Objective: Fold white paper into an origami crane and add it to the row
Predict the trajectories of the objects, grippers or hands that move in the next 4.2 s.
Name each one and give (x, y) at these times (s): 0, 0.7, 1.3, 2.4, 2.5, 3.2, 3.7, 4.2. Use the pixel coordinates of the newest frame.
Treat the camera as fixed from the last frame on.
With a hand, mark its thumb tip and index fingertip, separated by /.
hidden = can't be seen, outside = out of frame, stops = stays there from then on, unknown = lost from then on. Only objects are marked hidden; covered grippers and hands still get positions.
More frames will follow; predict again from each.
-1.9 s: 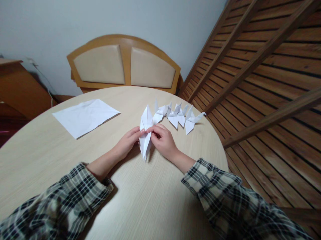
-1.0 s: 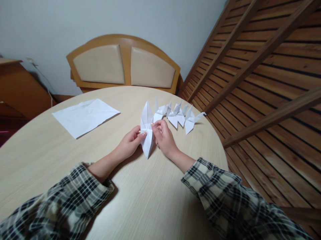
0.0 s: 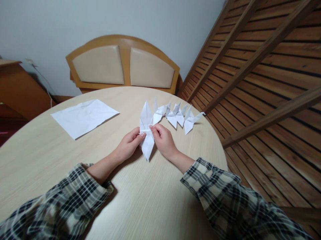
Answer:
partly folded white paper crane: (146, 131) (145, 132) (144, 131) (147, 128) (147, 127) (145, 131) (146, 126) (146, 121)
left hand: (146, 133)/(148, 135) (144, 132)/(142, 141) (144, 132)/(144, 138) (146, 133)/(145, 139) (146, 134)/(145, 140) (142, 130)/(139, 142) (144, 130)/(143, 136) (142, 130)/(143, 128)
right hand: (150, 126)/(155, 136) (149, 128)/(151, 136) (144, 130)/(148, 134) (149, 128)/(153, 133) (149, 127)/(153, 133) (148, 129)/(148, 133) (149, 127)/(150, 131) (148, 128)/(150, 126)

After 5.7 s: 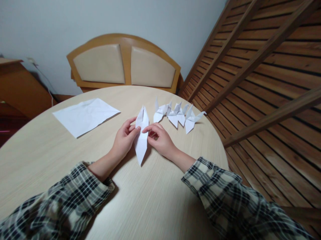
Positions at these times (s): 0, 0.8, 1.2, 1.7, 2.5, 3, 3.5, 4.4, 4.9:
partly folded white paper crane: (141, 135) (143, 134) (142, 133) (142, 123) (144, 122) (143, 121) (141, 122) (141, 128) (143, 131)
left hand: (142, 128)/(140, 118) (142, 129)/(140, 126) (142, 128)/(140, 125) (143, 131)/(141, 126) (144, 129)/(143, 127) (150, 132)/(147, 132) (147, 132)/(146, 132) (144, 129)/(147, 138) (146, 132)/(146, 139)
right hand: (148, 137)/(143, 134) (148, 137)/(143, 134) (148, 136)/(143, 133) (149, 133)/(147, 133) (148, 129)/(151, 134) (147, 130)/(151, 134) (146, 129)/(149, 127) (145, 132)/(149, 139) (146, 131)/(151, 139)

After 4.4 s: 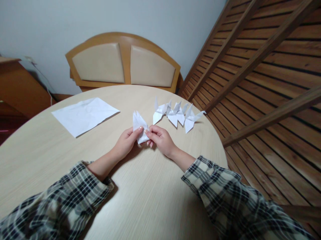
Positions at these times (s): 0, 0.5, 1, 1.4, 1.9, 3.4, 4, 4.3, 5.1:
partly folded white paper crane: (140, 127) (143, 131) (143, 134) (144, 136) (145, 137) (140, 128) (140, 128) (141, 125) (145, 118)
left hand: (144, 128)/(146, 137) (146, 131)/(146, 138) (144, 129)/(144, 137) (145, 131)/(143, 138) (147, 130)/(144, 140) (138, 122)/(140, 135) (140, 123)/(140, 137) (136, 121)/(141, 137) (142, 125)/(142, 135)

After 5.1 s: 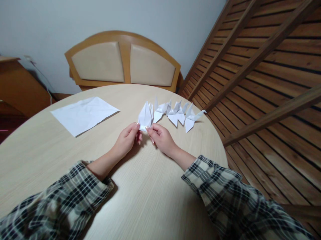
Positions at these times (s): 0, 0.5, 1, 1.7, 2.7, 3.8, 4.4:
left hand: (142, 125)/(142, 135) (142, 125)/(141, 136) (143, 130)/(141, 131) (146, 129)/(141, 130) (147, 130)/(145, 131) (145, 129)/(143, 128) (145, 127)/(145, 130)
right hand: (146, 128)/(151, 136) (143, 130)/(145, 135) (143, 131)/(147, 137) (145, 131)/(150, 137) (146, 130)/(148, 133) (145, 129)/(148, 128) (145, 129)/(152, 130)

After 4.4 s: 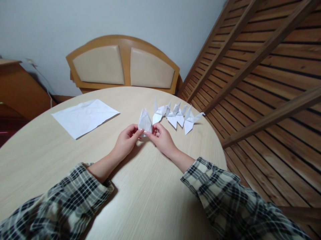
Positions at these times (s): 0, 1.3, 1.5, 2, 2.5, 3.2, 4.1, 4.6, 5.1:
partly folded white paper crane: (145, 123) (147, 131) (146, 131) (146, 131) (143, 127) (146, 123) stops
left hand: (144, 130)/(144, 132) (148, 132)/(146, 142) (149, 135)/(146, 146) (152, 139)/(151, 152) (150, 136)/(149, 148) (149, 133)/(150, 135) (150, 133)/(150, 134) stops
right hand: (145, 132)/(151, 133) (147, 128)/(147, 135) (147, 127)/(147, 136) (147, 127)/(147, 136) (147, 128)/(146, 138) (149, 128)/(151, 122) (149, 131)/(148, 125) (148, 132)/(147, 127) (147, 132)/(143, 129)

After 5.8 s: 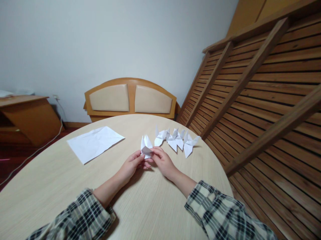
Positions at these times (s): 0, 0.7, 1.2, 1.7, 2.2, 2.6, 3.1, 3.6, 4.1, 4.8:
partly folded white paper crane: (146, 147) (147, 148) (147, 149) (147, 152) (147, 153) (145, 154) (145, 154) (147, 156) stops
left hand: (148, 155)/(150, 154) (149, 156)/(150, 155) (149, 157)/(150, 158) (148, 157)/(150, 154) (145, 154)/(149, 153) (148, 151)/(148, 157) (148, 153)/(150, 157) (151, 155)/(150, 159) (150, 155)/(150, 159) (148, 152)/(147, 162)
right hand: (151, 154)/(146, 152) (151, 153)/(149, 151) (153, 156)/(145, 153) (152, 156)/(144, 156) (153, 157)/(144, 157) (152, 159)/(143, 160) (154, 156)/(147, 156) (149, 153)/(152, 156) (148, 154)/(152, 162) (149, 153)/(155, 161)

